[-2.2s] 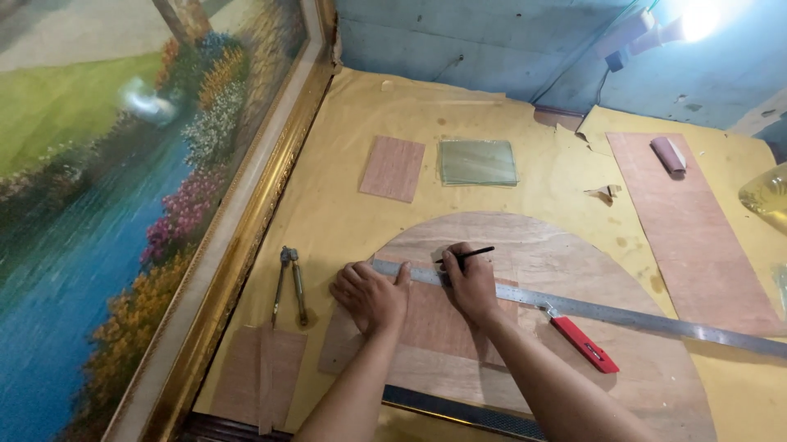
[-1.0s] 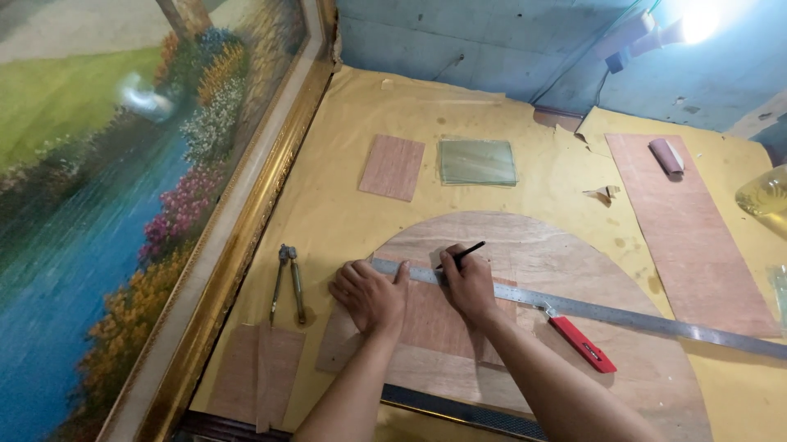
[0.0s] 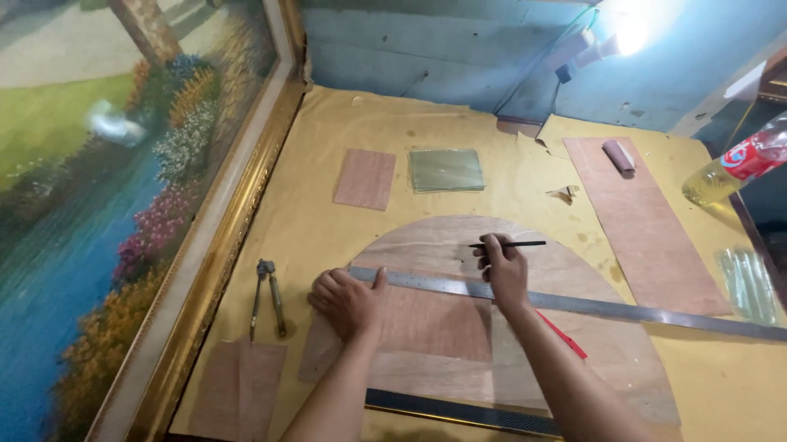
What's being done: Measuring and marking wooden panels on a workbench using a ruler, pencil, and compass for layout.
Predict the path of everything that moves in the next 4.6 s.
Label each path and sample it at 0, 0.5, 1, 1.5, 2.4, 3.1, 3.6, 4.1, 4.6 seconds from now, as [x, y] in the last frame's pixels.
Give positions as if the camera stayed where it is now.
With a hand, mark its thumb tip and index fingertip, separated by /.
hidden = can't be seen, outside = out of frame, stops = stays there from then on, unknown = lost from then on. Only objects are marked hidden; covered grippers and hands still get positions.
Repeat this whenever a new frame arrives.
black pencil: [507, 244] [520, 274] [519, 270] [504, 274] [551, 291] [558, 308] [555, 302] [555, 387] [534, 403]
long steel ruler: [568, 304] [591, 307] [590, 310] [588, 308] [588, 313] [593, 322] [592, 326] [577, 388] [567, 405]
left hand: [381, 275]/[344, 279] [380, 276]/[344, 279] [381, 274]/[344, 278] [380, 275]/[344, 278] [382, 274]/[346, 273] [433, 300]/[414, 269] [465, 321]/[454, 286] [463, 389]/[465, 358] [451, 408]/[445, 373]
right hand: [488, 237]/[482, 242] [499, 278]/[493, 276] [494, 273]/[489, 269] [487, 280]/[482, 276] [540, 297]/[537, 284] [548, 314]/[551, 303] [545, 316]/[545, 305] [531, 384]/[528, 367] [504, 412]/[514, 390]

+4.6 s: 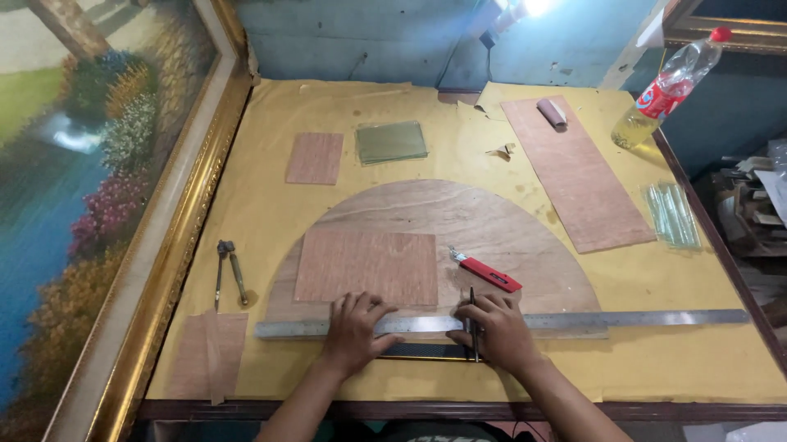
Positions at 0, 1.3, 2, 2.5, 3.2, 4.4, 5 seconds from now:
black pencil: [473, 324] [456, 351] [402, 253] [418, 283] [422, 275] stops
black and gold frame strip: [421, 351] [395, 342] [390, 241] [383, 244] stops
wide plywood panel: [368, 268] [368, 268] [401, 243] [402, 240] [408, 236] stops
left hand: [402, 339]/[395, 309] [413, 329]/[403, 305] [385, 275]/[377, 254] [391, 257]/[378, 225] [391, 258]/[376, 223] [394, 258]/[378, 223] [397, 260]/[378, 222]
right hand: [448, 335]/[456, 317] [439, 367]/[437, 340] [383, 254]/[399, 229] [396, 314]/[402, 267] [399, 314]/[403, 274] stops

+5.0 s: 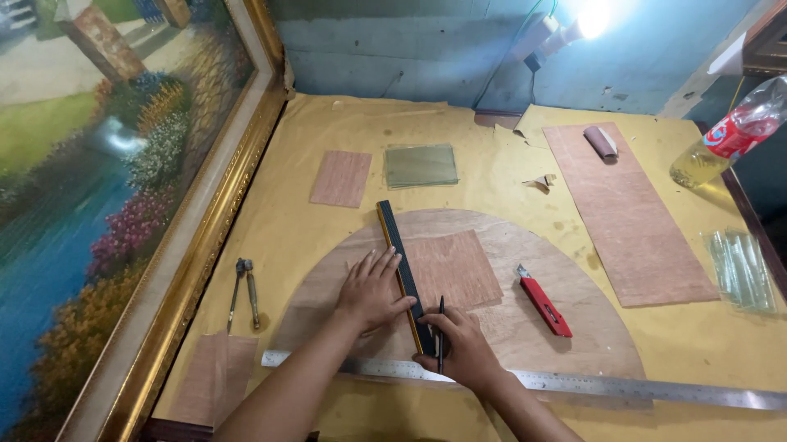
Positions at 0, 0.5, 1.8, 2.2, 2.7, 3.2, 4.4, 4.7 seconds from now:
black pencil: [441, 334] [458, 347] [479, 362] stops
red utility knife: [544, 303] [544, 303] [451, 264] [453, 270] [424, 258] [422, 259] [440, 262] [420, 250]
left hand: [415, 299]/[399, 254] [422, 322]/[398, 255] stops
right hand: [415, 359]/[423, 322] [444, 350]/[434, 339] [449, 249]/[441, 268] [448, 257]/[441, 256] [415, 263]/[427, 271] [440, 290]/[432, 271] [438, 271]/[451, 280] [426, 265]/[428, 262]

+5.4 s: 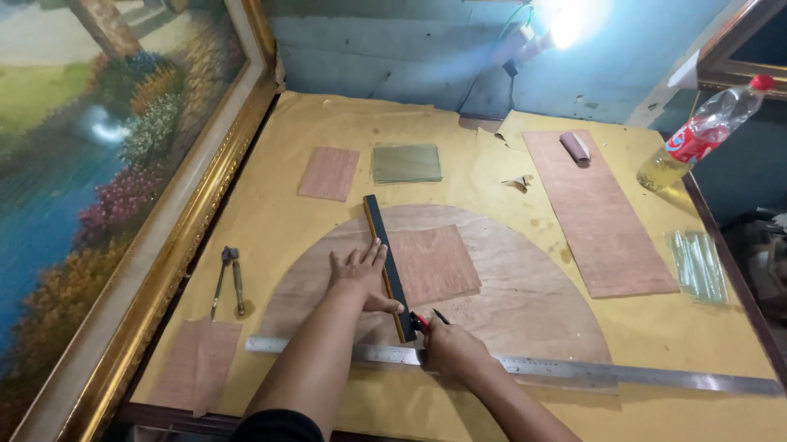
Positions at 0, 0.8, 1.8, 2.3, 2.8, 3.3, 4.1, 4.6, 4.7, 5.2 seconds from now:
red utility knife: [425, 328] [422, 253] [433, 247] [478, 257] [432, 268] [426, 298] [431, 305] stops
black and gold frame strip: [389, 268] [413, 254] [420, 250] [463, 258] [418, 267] [404, 265] stops
wide plywood panel: [408, 266] [408, 266] [408, 266] [405, 264] [387, 266] [393, 264] stops
small cut plywood piece: hidden [358, 278] [314, 270] [311, 280] stops
left hand: [404, 311]/[384, 245] [362, 288]/[340, 268] [292, 269]/[294, 255] [423, 288]/[412, 254] [385, 294]/[378, 261] [406, 271]/[397, 241] stops
right hand: [426, 348]/[432, 330] [401, 282]/[427, 262] [412, 273]/[429, 268] [449, 276]/[466, 274] [399, 289]/[424, 283] [402, 325]/[425, 306] stops

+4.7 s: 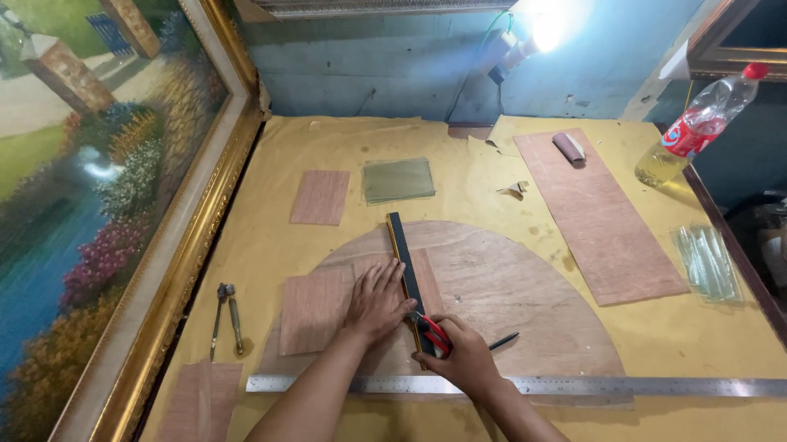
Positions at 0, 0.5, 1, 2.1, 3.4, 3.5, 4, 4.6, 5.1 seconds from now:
long steel ruler: [519, 386] [519, 386] [519, 386] [517, 389] [575, 332] [578, 339] [586, 355] [584, 358] [578, 357]
red utility knife: [437, 334] [436, 334] [434, 322] [473, 373] [566, 306] [570, 309] [584, 331] [577, 330] [455, 365]
black and gold frame strip: [409, 289] [410, 289] [410, 285] [469, 259] stops
left hand: [414, 300]/[402, 264] [414, 299]/[403, 264] [399, 290]/[391, 255] [404, 408]/[400, 377] [389, 346]/[377, 330] [374, 324]/[350, 317] [391, 315]/[349, 316] [381, 317]/[351, 317] [380, 317]/[349, 317]
right hand: [416, 358]/[428, 330] [415, 357]/[428, 331] [420, 346]/[439, 337] [470, 400]/[476, 377] [537, 330]/[578, 330] [543, 333]/[581, 337] [553, 344]/[580, 355] [553, 338]/[578, 344] [444, 379]/[447, 356]

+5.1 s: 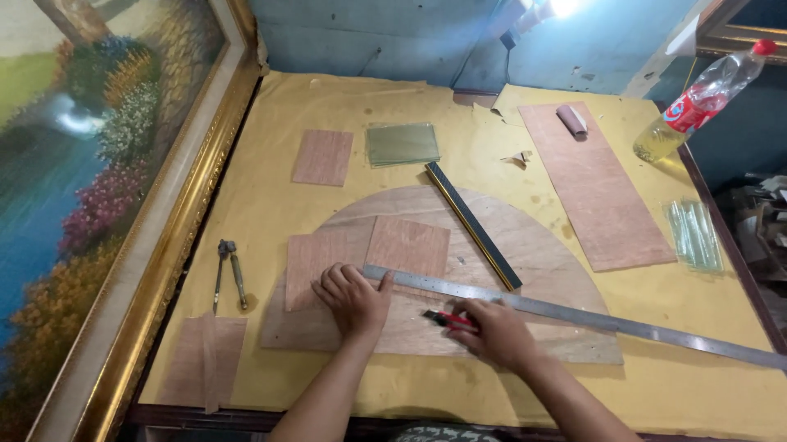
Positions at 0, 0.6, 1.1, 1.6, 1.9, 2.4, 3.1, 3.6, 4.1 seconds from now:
black pencil: [460, 309] [483, 309] [507, 246] [457, 257] [451, 259] [450, 264] [473, 269] [475, 294] [456, 312]
long steel ruler: [575, 316] [573, 316] [572, 313] [570, 312] [569, 312] [569, 311] [574, 311] [568, 326] [552, 356]
left hand: [386, 277]/[357, 276] [386, 277]/[357, 275] [386, 276]/[359, 273] [386, 277]/[359, 274] [387, 277]/[359, 273] [387, 277]/[360, 273] [386, 275]/[360, 269] [450, 316]/[430, 288] [391, 353]/[387, 332]
right hand: [450, 334]/[453, 313] [473, 318]/[473, 310] [489, 242]/[486, 230] [437, 256]/[433, 262] [430, 258]/[429, 265] [431, 263]/[430, 267] [471, 266]/[465, 257] [451, 319]/[457, 284] [438, 334]/[446, 318]

